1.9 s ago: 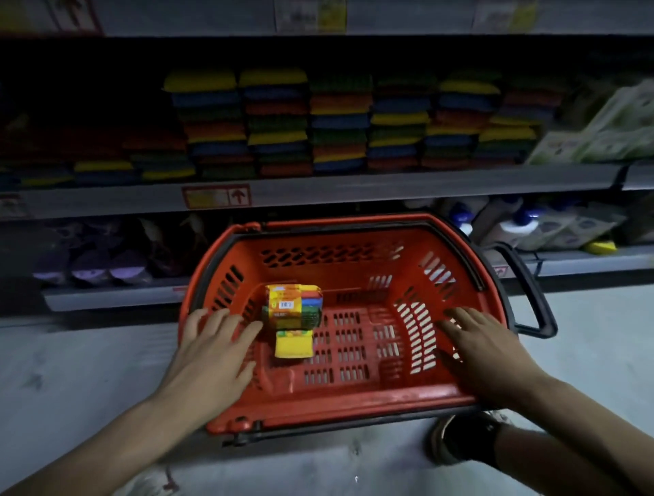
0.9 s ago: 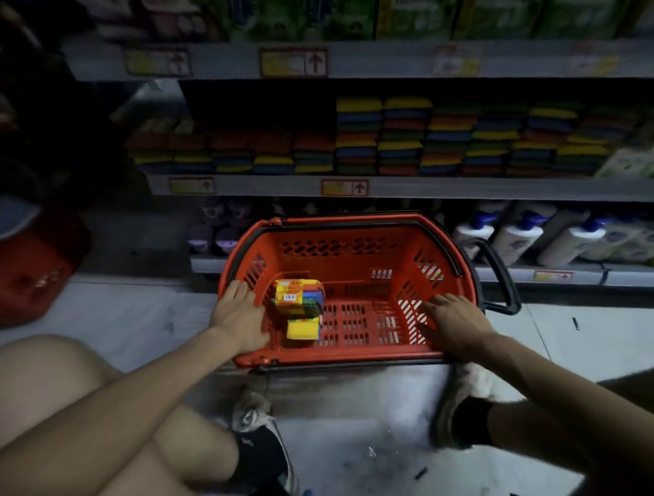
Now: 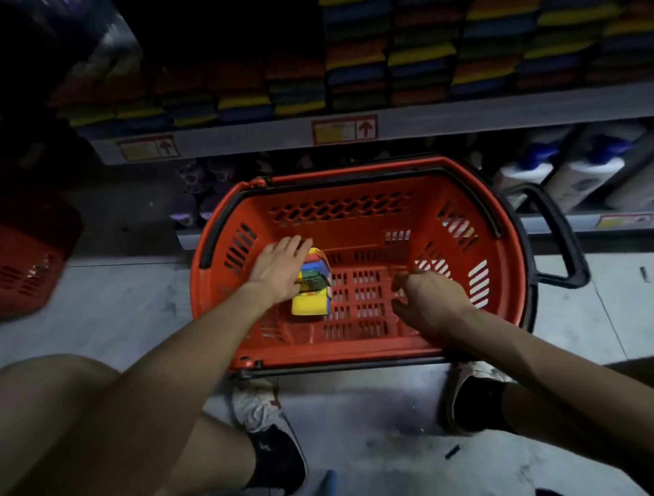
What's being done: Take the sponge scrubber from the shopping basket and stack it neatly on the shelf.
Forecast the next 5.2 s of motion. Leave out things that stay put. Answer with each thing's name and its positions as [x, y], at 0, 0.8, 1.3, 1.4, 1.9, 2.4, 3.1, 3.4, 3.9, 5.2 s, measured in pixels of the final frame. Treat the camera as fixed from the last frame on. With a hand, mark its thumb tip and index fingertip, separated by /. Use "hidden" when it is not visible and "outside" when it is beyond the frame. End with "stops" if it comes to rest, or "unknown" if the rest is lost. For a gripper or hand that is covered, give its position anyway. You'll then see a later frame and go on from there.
thick multicolor sponge scrubber pack: [310, 271] [348, 241] [411, 269] [416, 276] [433, 276] [387, 220] [367, 213] [346, 194] [349, 167] [384, 189]
thin yellow and blue sponge scrubber pack: [311, 303] [311, 303] [313, 287] [313, 289] [330, 284] [318, 221] [251, 76] [246, 27] [276, 29] [274, 6]
left hand: [296, 286]/[306, 237] [330, 264]/[328, 208] [309, 289]/[288, 279] [314, 294]/[296, 287] [341, 290]/[313, 271] [338, 237]/[310, 180] [243, 71]/[238, 96] [205, 47]/[232, 59] [271, 87]/[253, 75] [269, 78]/[266, 77]
right hand: [392, 299]/[393, 286] [339, 196]/[356, 224] [373, 247]/[393, 216] [382, 252]/[402, 219] [394, 247]/[402, 230] [361, 170]/[373, 145] [279, 134]/[277, 70] [265, 97]/[273, 18] [296, 77]/[309, 22] [335, 76]/[361, 73]

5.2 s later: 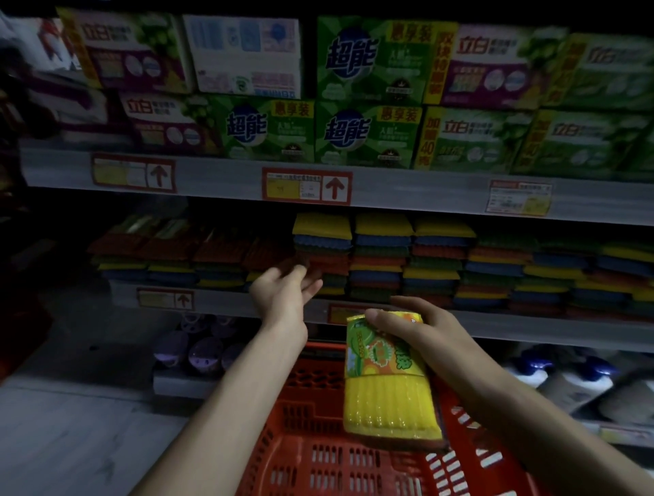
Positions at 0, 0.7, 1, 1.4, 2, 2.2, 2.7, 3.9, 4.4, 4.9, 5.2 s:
thick multicolor sponge scrubber pack: [391, 379] [400, 369] [398, 355] [397, 353] [375, 331] [364, 337] [279, 318] [251, 246] [259, 244] [260, 233] [260, 233]
left hand: [301, 270]/[299, 270] [293, 268]/[291, 261] [300, 266]/[301, 260] [301, 269]/[299, 252] [313, 294]/[313, 288] [339, 360]/[337, 346] [251, 356]/[265, 344] [235, 276]/[222, 267] [254, 276]/[244, 275] [256, 268]/[247, 266] [256, 269]/[247, 267]
right hand: [373, 316]/[386, 292] [367, 313]/[396, 266] [362, 301]/[397, 254] [362, 300]/[398, 254] [382, 278]/[388, 260] [371, 283]/[375, 264] [331, 271]/[342, 271] [258, 300]/[282, 243] [284, 296]/[295, 254] [335, 280]/[333, 281] [337, 270]/[352, 275]

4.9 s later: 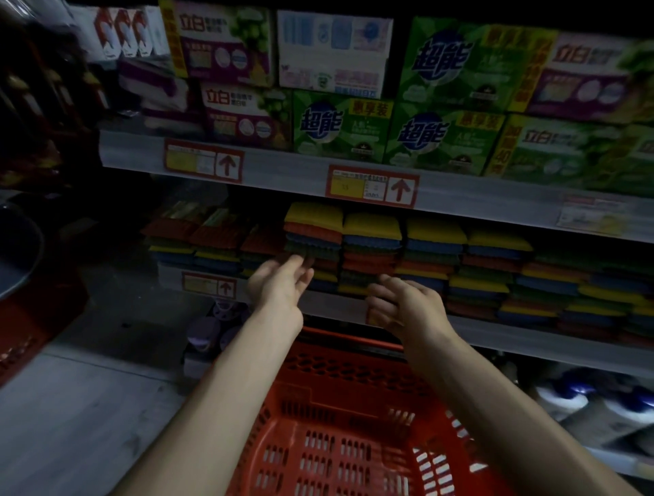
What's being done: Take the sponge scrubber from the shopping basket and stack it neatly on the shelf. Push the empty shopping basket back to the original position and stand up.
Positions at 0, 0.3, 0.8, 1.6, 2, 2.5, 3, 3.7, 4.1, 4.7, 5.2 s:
left hand: [304, 263]/[295, 260] [304, 264]/[293, 261] [299, 263]/[287, 259] [295, 261]/[298, 262] [299, 263]/[299, 265] [337, 268]/[329, 266] [359, 283]/[356, 272] [318, 427]/[318, 362] outside/[278, 463] outside/[308, 442] outside/[417, 474]
right hand: [384, 282]/[380, 282] [385, 271]/[396, 278] [385, 270]/[403, 281] [384, 272]/[391, 281] [383, 271]/[390, 279] [435, 281]/[430, 288] [432, 293]/[425, 296] [478, 485]/[476, 389] outside/[463, 457] outside outside

